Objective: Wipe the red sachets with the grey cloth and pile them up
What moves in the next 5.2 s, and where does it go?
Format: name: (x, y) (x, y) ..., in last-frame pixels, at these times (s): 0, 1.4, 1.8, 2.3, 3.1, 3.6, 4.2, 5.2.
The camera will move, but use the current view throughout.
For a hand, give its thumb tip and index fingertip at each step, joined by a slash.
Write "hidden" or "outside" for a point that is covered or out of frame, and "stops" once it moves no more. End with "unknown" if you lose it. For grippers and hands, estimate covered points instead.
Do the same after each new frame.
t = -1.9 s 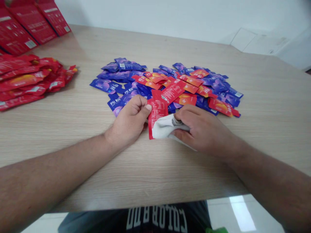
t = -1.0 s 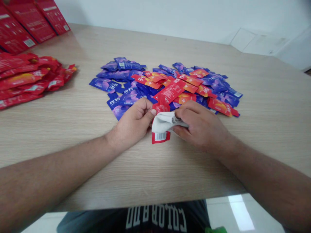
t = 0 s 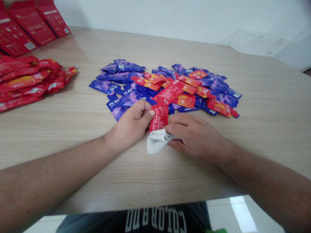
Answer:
grey cloth: (158, 140) (168, 123) (167, 134) (158, 137) (161, 132) (169, 118) (167, 122) (171, 115)
red sachet: (159, 121) (157, 125) (157, 123) (158, 120) (157, 130) (161, 137) (160, 140) (160, 140)
left hand: (154, 112)/(151, 116) (154, 112)/(150, 115) (153, 111)/(149, 114) (155, 113)/(152, 117) (159, 116)/(155, 122) (162, 121)/(158, 125) (162, 124)/(157, 128) (162, 124)/(156, 128)
right hand: (168, 137)/(169, 135) (174, 128)/(176, 125) (176, 133)/(176, 132) (167, 137)/(167, 134) (169, 133)/(171, 130) (173, 122)/(180, 121) stops

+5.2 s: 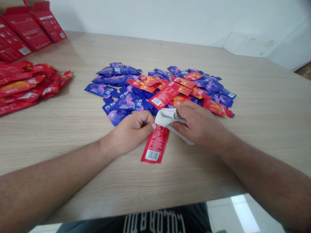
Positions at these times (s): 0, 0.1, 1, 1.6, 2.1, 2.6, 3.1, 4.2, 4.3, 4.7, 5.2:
grey cloth: (167, 117) (165, 122) (165, 123) (165, 123) (164, 123) (157, 132) (162, 134) (162, 129) (167, 118) (164, 123) (165, 120)
red sachet: (156, 142) (156, 143) (156, 143) (155, 144) (156, 138) (155, 136) (155, 134) (155, 137) (156, 138) (155, 140) (154, 141)
left hand: (159, 126)/(153, 130) (159, 127)/(153, 131) (158, 127)/(153, 131) (158, 126)/(153, 130) (157, 123)/(152, 126) (155, 121)/(151, 124) (154, 120)/(149, 124) (157, 122)/(150, 125) (157, 122)/(151, 125) (156, 122)/(152, 127) (156, 123)/(152, 128)
right hand: (170, 125)/(176, 124) (170, 126)/(176, 124) (170, 126)/(176, 124) (170, 126)/(176, 125) (169, 130)/(172, 127) (166, 138)/(165, 133) (171, 136)/(172, 134) (169, 132)/(172, 130) (170, 126)/(175, 123) (168, 130)/(172, 127) (169, 126)/(173, 124)

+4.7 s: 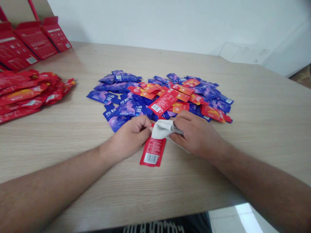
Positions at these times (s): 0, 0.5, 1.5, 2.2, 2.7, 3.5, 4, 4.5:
grey cloth: (163, 129) (165, 126) (158, 145) (168, 122) (162, 133) (153, 146) (151, 157) (157, 144)
red sachet: (154, 146) (154, 147) (152, 148) (155, 149) (153, 149) (154, 140) (153, 139) (153, 145)
right hand: (168, 136)/(171, 133) (168, 132)/(172, 129) (166, 144)/(169, 141) (170, 129)/(176, 128) (168, 138)/(172, 136) (162, 151)/(163, 147) (162, 156)/(162, 152) (166, 141)/(170, 138)

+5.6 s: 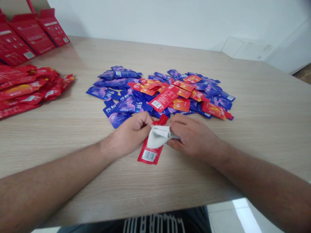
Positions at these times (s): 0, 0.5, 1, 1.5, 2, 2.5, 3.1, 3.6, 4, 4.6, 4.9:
grey cloth: (159, 136) (151, 160) (183, 125) (176, 138) (180, 131) (162, 126) (160, 136) (167, 119) (169, 119) (163, 127) (163, 128)
red sachet: (153, 143) (152, 137) (142, 136) (147, 141) (159, 135) (156, 142) (156, 140) stops
left hand: (157, 126)/(152, 130) (156, 124)/(150, 128) (153, 119)/(151, 123) (162, 130)/(162, 137) (158, 124)/(153, 128) (159, 129)/(152, 131) (159, 127)/(152, 131) stops
right hand: (166, 136)/(172, 133) (163, 154)/(163, 151) (179, 127)/(170, 114) (171, 144)/(164, 134) (171, 131)/(166, 123) (168, 131)/(173, 129) (167, 136)/(171, 134) (169, 129)/(175, 127) (171, 126)/(178, 125) (167, 134)/(172, 131) (167, 137)/(170, 132)

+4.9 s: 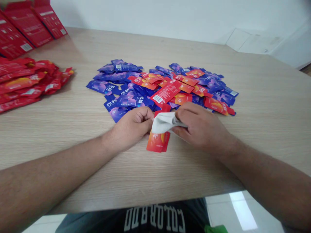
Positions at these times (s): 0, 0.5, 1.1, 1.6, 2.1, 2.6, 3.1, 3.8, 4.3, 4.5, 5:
grey cloth: (164, 122) (158, 131) (149, 159) (163, 127) (166, 124) (160, 149) (154, 150) (152, 141) (149, 162) (158, 132) (162, 123)
red sachet: (159, 134) (158, 130) (158, 125) (158, 126) (155, 123) (154, 122) (155, 125) (158, 125) (157, 128) (157, 130) (156, 135)
left hand: (159, 121)/(154, 125) (158, 119)/(152, 123) (156, 118)/(151, 122) (155, 117)/(150, 120) (153, 113)/(147, 115) (152, 113)/(147, 114) (154, 116)/(150, 120) (156, 118)/(152, 123) (157, 120)/(152, 123) (157, 119)/(152, 122) (159, 122)/(153, 125)
right hand: (168, 131)/(171, 127) (166, 137)/(166, 132) (162, 147)/(158, 146) (168, 133)/(171, 130) (170, 131)/(174, 128) (169, 140)/(171, 139) (165, 143)/(165, 141) (163, 139)/(165, 137) (160, 147)/(158, 146) (163, 138)/(166, 135) (167, 130)/(174, 127)

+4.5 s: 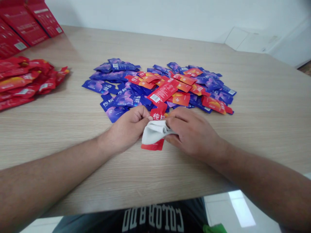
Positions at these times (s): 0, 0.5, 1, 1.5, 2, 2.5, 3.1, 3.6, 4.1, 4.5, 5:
grey cloth: (155, 131) (159, 123) (159, 124) (168, 112) (156, 166) (162, 150) (163, 148) (157, 146) (152, 146) (150, 146) (151, 148)
red sachet: (155, 130) (153, 135) (153, 138) (154, 135) (151, 123) (36, 63) hidden hidden hidden hidden hidden
red sachet: (163, 93) (163, 93) (163, 93) (163, 93) (163, 93) (163, 93) (163, 93) (163, 93) (167, 89) (168, 87) (163, 84)
left hand: (154, 119)/(149, 122) (156, 122)/(150, 125) (157, 125)/(150, 127) (155, 122)/(149, 125) (147, 110)/(143, 114) (17, 58)/(17, 61) outside (35, 57)/(43, 61) (162, 96)/(160, 88) (163, 93)/(162, 90) (155, 84)/(150, 85)
right hand: (160, 138)/(163, 135) (165, 129)/(171, 127) (165, 125)/(174, 123) (166, 122)/(174, 120) (164, 157)/(154, 156) (170, 149)/(162, 150) (170, 148)/(163, 149) (166, 144)/(164, 145) (159, 147)/(160, 144) stops

